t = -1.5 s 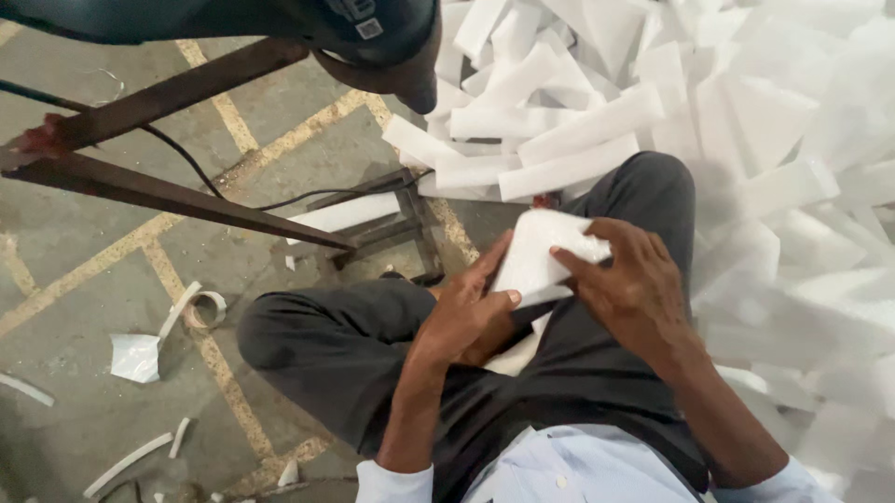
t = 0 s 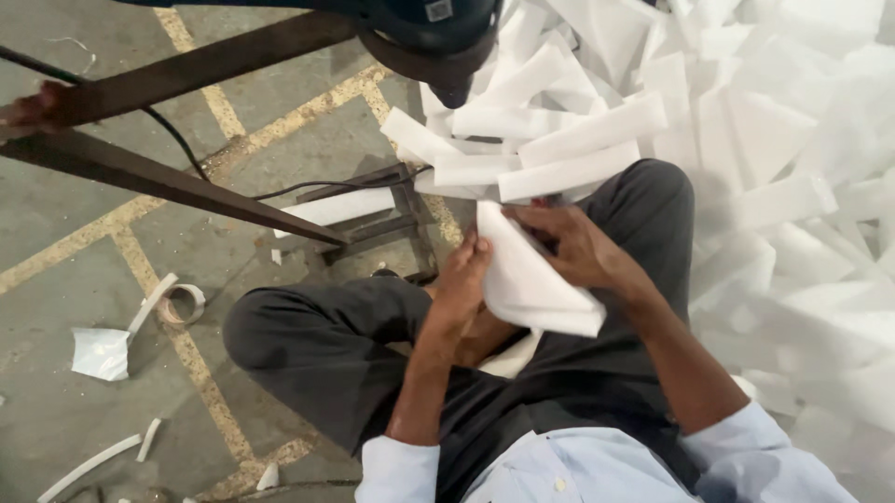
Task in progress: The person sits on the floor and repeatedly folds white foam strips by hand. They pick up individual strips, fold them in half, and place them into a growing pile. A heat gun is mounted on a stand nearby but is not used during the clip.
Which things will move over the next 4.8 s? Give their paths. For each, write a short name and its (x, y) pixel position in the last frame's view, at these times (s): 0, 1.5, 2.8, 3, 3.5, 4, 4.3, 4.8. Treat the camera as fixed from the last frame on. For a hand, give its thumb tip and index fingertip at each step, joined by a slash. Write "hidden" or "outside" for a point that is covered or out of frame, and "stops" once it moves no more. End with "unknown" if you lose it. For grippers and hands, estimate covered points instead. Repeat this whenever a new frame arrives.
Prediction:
white foam corner cap: (529, 279) (552, 262) (505, 193) (494, 133) (503, 133) (563, 204) (562, 241) (569, 265)
left hand: (488, 233)/(483, 222) (543, 300)/(501, 246) (424, 231)/(455, 176) (384, 176)/(434, 114) (436, 164)/(458, 115) (557, 245)/(524, 198) (542, 287)/(517, 236) (510, 263)/(523, 249)
right hand: (522, 251)/(502, 207) (567, 261)/(566, 257) (521, 225)/(523, 175) (506, 161)/(508, 108) (506, 151)/(514, 94) (556, 243)/(561, 198) (560, 286)/(561, 229) (597, 272)/(602, 218)

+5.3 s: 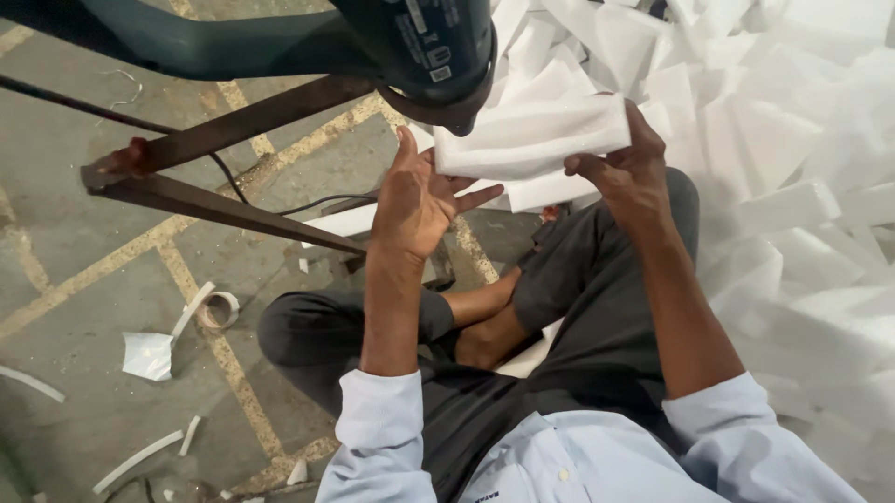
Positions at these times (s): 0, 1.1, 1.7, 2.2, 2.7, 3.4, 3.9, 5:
white foam corner cap: (531, 140) (493, 315) hidden hidden hidden hidden hidden hidden
white foam strip: hidden hidden hidden hidden (655, 247) (475, 305) (402, 243) (550, 255)
left hand: (397, 125)/(470, 131) (435, 318)/(464, 322) (443, 301)/(462, 306) (446, 301)/(461, 305) (491, 309)/(491, 290) (484, 291)/(487, 276) (382, 258)/(421, 240) (527, 247)/(576, 255)
right hand: (564, 158)/(582, 108) (520, 316)/(515, 266) outside (631, 151)/(628, 133) (639, 281)/(649, 275) (499, 326)/(500, 322) (539, 62)/(530, 44) (684, 235)/(684, 219)

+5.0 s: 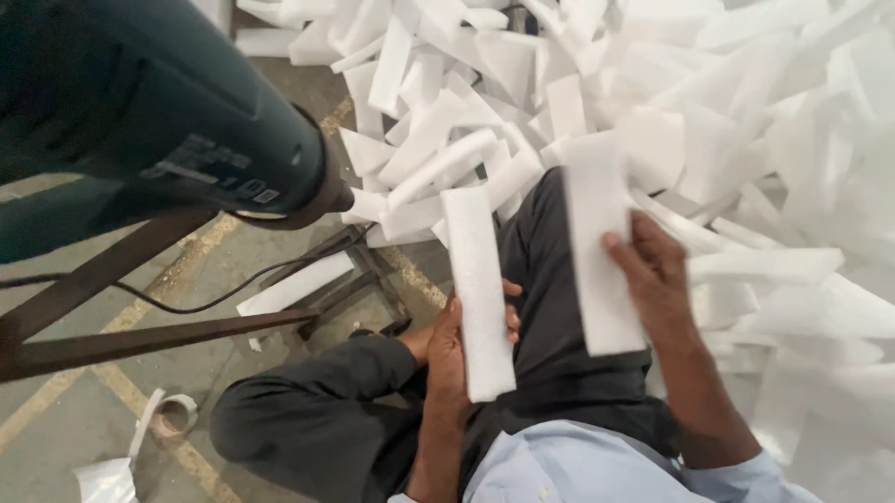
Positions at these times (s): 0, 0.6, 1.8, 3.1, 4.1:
white foam strip: (478, 293) (448, 297) (434, 310) (411, 331) (440, 324)
white foam strip: (604, 245) (518, 280) (446, 288) stops
left hand: (451, 294)/(506, 285) (457, 294)/(454, 283) (440, 307)/(444, 299) (398, 334)/(414, 327) (428, 315)/(432, 300)
right hand: (606, 237)/(605, 217) (514, 273)/(519, 242) unknown

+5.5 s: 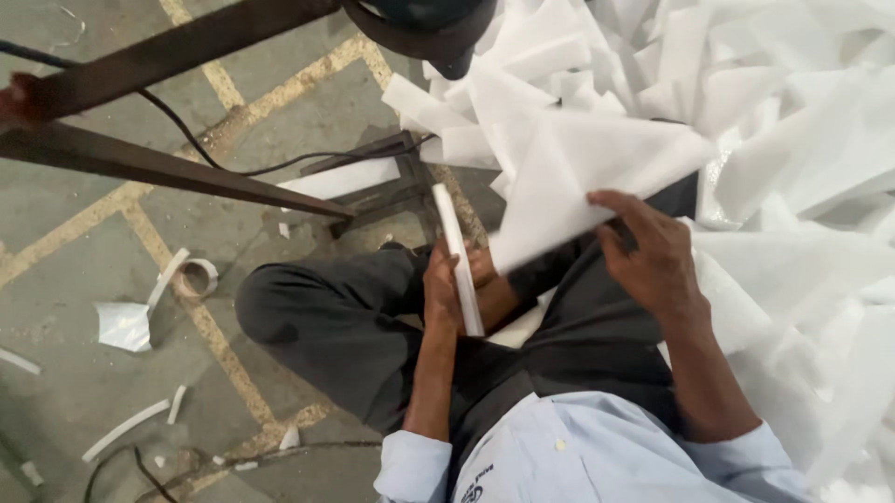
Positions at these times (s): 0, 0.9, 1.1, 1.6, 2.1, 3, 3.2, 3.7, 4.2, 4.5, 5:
white foam strip: (457, 260) (501, 281) (505, 275) (501, 259) (474, 242) (485, 219) (479, 216) (474, 193) (444, 105) (459, 110) (482, 117)
white foam triangle: (580, 175) (546, 281) (552, 273) (538, 244) (518, 236) (532, 229) (527, 225) (520, 209) (487, 121) (476, 94) (517, 136)
left hand: (455, 261)/(462, 245) (503, 294)/(504, 251) (501, 304)/(499, 241) (496, 279)/(488, 244) (478, 262)/(467, 230) (511, 292)/(478, 220) (510, 291)/(472, 221) (444, 264)/(464, 199) (375, 143)/(418, 80) (371, 102)/(419, 52) (453, 167)/(470, 116)
right hand: (596, 227)/(595, 191) (597, 246)/(576, 244) (644, 226)/(633, 213) (583, 248)/(586, 245) (548, 292)/(547, 262) (539, 291)/(536, 224) (537, 288)/(530, 220) (528, 267)/(521, 195) (503, 143)/(495, 66) (487, 82)/(478, 13) (510, 180)/(517, 115)

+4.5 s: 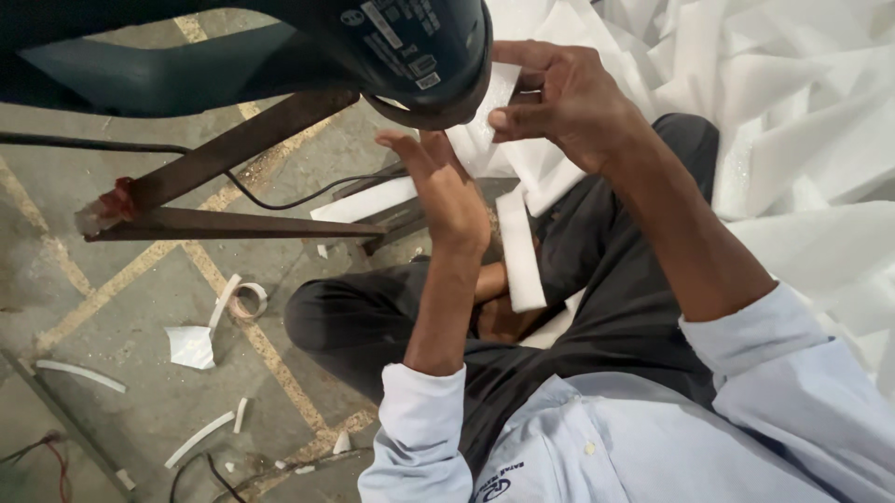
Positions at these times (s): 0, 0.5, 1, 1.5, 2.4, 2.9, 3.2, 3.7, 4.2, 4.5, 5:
white foam strip: (467, 148) (490, 149) (508, 184) (534, 222) (503, 293) (495, 257) (518, 291) (527, 255) (512, 176) (470, 199) (514, 192)
white foam triangle: (482, 119) (531, 152) (548, 208) (577, 232) (544, 262) (535, 223) (560, 265) (535, 221) (518, 145) (471, 168) (512, 229)
left hand: (384, 150)/(424, 91) (465, 202)/(478, 146) (537, 276)/(501, 211) (524, 278)/(518, 235) (480, 233)/(474, 190) (472, 193)/(472, 152) (514, 227)/(506, 182) (470, 226)/(457, 183) (434, 188)/(407, 138) (376, 182)/(390, 170) (434, 236)/(448, 217)
right hand: (491, 123)/(477, 55) (522, 207)/(524, 142) (556, 259)/(553, 196) (572, 268)/(561, 229) (531, 230)/(514, 188) (522, 181)/(486, 146) (554, 218)/(517, 192) (611, 295)/(590, 206) (580, 203)/(589, 138) (557, 204)/(529, 168) (577, 268)/(566, 254)

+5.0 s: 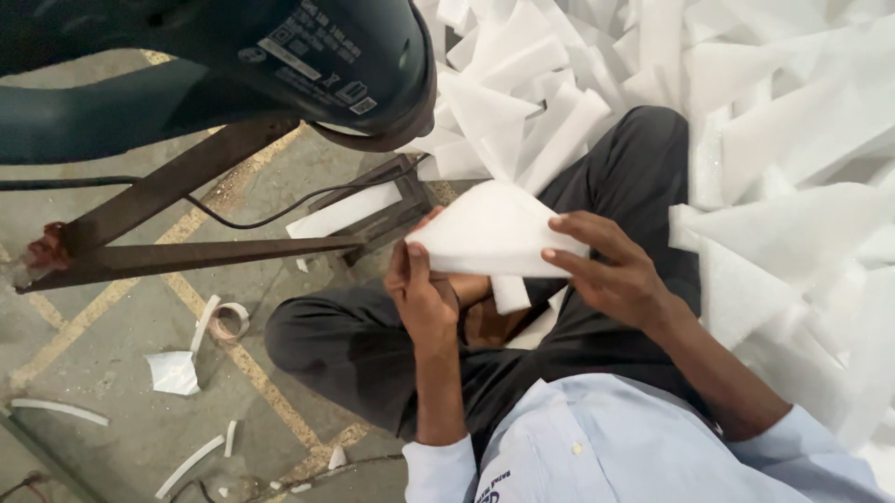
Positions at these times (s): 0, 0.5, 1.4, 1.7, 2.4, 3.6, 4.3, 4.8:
white foam strip: (492, 193) (506, 266) (487, 273) (484, 280) (472, 273) (427, 159) (468, 156) (482, 204)
white foam triangle: hidden hidden (539, 261) (535, 272) (523, 266) (478, 149) (513, 154) (526, 206)
left hand: (414, 241)/(428, 221) (475, 286)/(455, 248) (501, 308)/(476, 263) (510, 321)/(475, 277) (519, 345)/(467, 280) (360, 239)/(405, 151) (444, 216)/(457, 163) (502, 257)/(474, 215)
right hand: (559, 266)/(546, 253) (566, 282)/(574, 250) (557, 276)/(557, 264) (550, 284)/(549, 278) (542, 328)/(528, 262) (497, 204)/(494, 123) (504, 214)/(507, 147) (537, 272)/(529, 209)

